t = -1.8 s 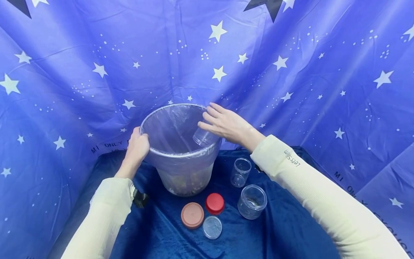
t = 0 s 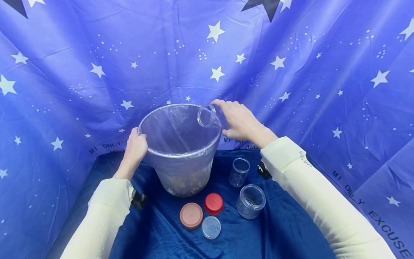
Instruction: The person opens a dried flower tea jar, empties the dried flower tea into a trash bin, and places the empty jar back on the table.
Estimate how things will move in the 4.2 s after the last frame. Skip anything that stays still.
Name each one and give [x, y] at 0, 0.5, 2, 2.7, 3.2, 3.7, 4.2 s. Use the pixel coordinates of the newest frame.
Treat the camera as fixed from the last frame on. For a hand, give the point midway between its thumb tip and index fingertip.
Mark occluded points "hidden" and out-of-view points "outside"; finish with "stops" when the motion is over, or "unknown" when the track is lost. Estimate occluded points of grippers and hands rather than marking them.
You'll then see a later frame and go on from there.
clear plastic tea jar: [213, 117] [226, 111] [260, 130] [266, 145] [267, 157] [264, 161] [261, 166]
right hand: [223, 116] [234, 112] [266, 126] [273, 142] [274, 154] [269, 158] [267, 164]

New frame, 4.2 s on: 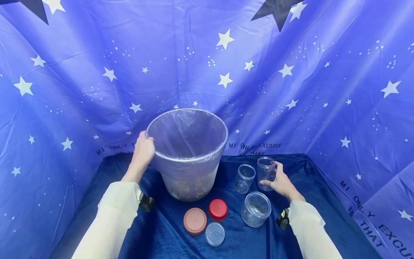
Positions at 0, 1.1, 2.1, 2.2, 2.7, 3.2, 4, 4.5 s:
clear plastic tea jar: [267, 173] [266, 178] [270, 181] stops
right hand: [272, 172] [272, 180] [276, 184] [276, 185] [274, 185] [273, 186] [274, 189] [278, 187]

